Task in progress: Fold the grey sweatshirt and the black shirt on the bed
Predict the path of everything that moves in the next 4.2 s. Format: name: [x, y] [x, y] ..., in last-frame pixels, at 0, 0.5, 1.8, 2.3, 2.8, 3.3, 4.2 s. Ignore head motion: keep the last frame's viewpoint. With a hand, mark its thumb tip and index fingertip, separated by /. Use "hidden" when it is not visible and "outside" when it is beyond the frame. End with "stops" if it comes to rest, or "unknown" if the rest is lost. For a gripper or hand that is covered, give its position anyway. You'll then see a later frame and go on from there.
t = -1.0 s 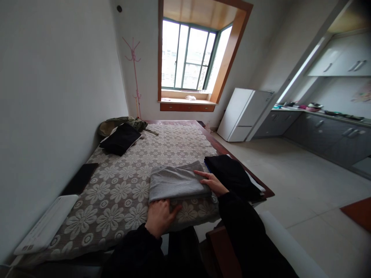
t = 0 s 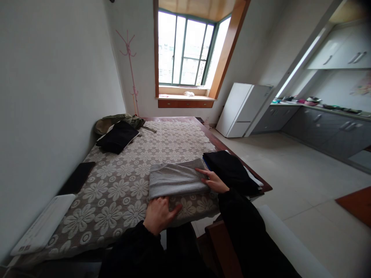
left hand: [180, 204]/[169, 204] [181, 206]/[169, 203] [178, 195]/[174, 189] [170, 177]/[164, 164] [167, 176]/[165, 164] [158, 174]/[147, 166] [164, 174]/[164, 171]
right hand: [201, 180]/[195, 169] [203, 180]/[196, 169] [181, 175]/[182, 164] [182, 175]/[182, 164] [176, 179]/[175, 168] [195, 174]/[200, 163] [196, 175]/[201, 163]

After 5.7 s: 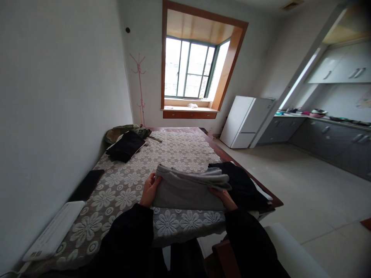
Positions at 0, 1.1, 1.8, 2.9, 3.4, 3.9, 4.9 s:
grey sweatshirt: [188, 188] [187, 199] [222, 145] hidden [242, 168] [240, 163] [236, 152]
left hand: [162, 177]/[162, 176] [161, 185]/[166, 183] [170, 185]/[168, 179] [169, 187]/[168, 181] stops
right hand: [208, 187]/[203, 181] [211, 199]/[205, 189] [232, 136]/[233, 125] unknown

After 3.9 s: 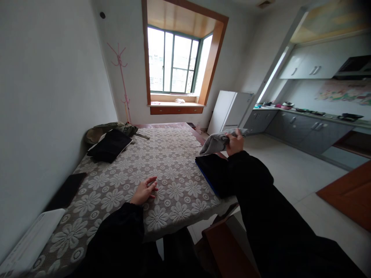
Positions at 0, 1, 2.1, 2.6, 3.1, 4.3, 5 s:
grey sweatshirt: [223, 153] [219, 144] [227, 167] [226, 168] [228, 171] stops
left hand: [158, 182]/[158, 178] [158, 182]/[157, 178] [157, 182]/[157, 178] [159, 183]/[157, 179] [158, 184]/[157, 179] [163, 190]/[163, 184] [110, 155]/[115, 154]

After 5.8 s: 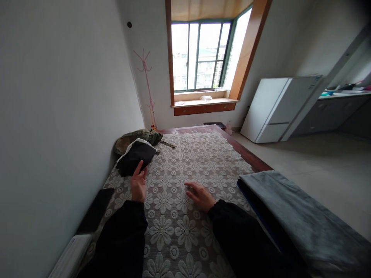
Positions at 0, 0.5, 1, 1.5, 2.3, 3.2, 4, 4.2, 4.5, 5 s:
black shirt: [136, 158] [144, 178] [155, 205] [184, 227] [187, 257] [187, 263] [188, 231] [188, 234] [189, 233] [184, 204]
right hand: [187, 191]/[183, 184] [196, 182]/[187, 185] [194, 221]/[186, 221] [238, 265]/[226, 251] outside outside [211, 178]/[217, 181] [211, 189]/[218, 188] [231, 199]/[231, 195] [219, 160]/[219, 158]

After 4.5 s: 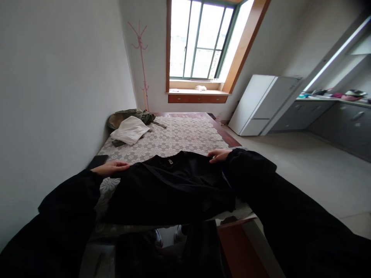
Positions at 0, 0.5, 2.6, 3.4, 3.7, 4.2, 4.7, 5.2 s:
black shirt: [173, 189] [170, 170] [169, 186] stops
left hand: [132, 167]/[132, 170] [134, 135]/[131, 137] [144, 262]/[145, 262] [142, 157]/[147, 153] [144, 153]/[145, 153] [143, 155]/[144, 149] [141, 154]/[139, 147] [144, 155]/[143, 148]
right hand: [207, 163]/[208, 162] [202, 135]/[203, 134] [224, 236]/[221, 237] [195, 154]/[195, 146] [194, 154]/[195, 148] [193, 154]/[191, 148] [198, 150]/[196, 148] [196, 154]/[197, 147]

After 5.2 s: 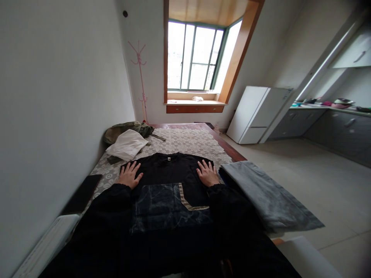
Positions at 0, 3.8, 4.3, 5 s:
black shirt: [169, 208] hidden [173, 237] [176, 222]

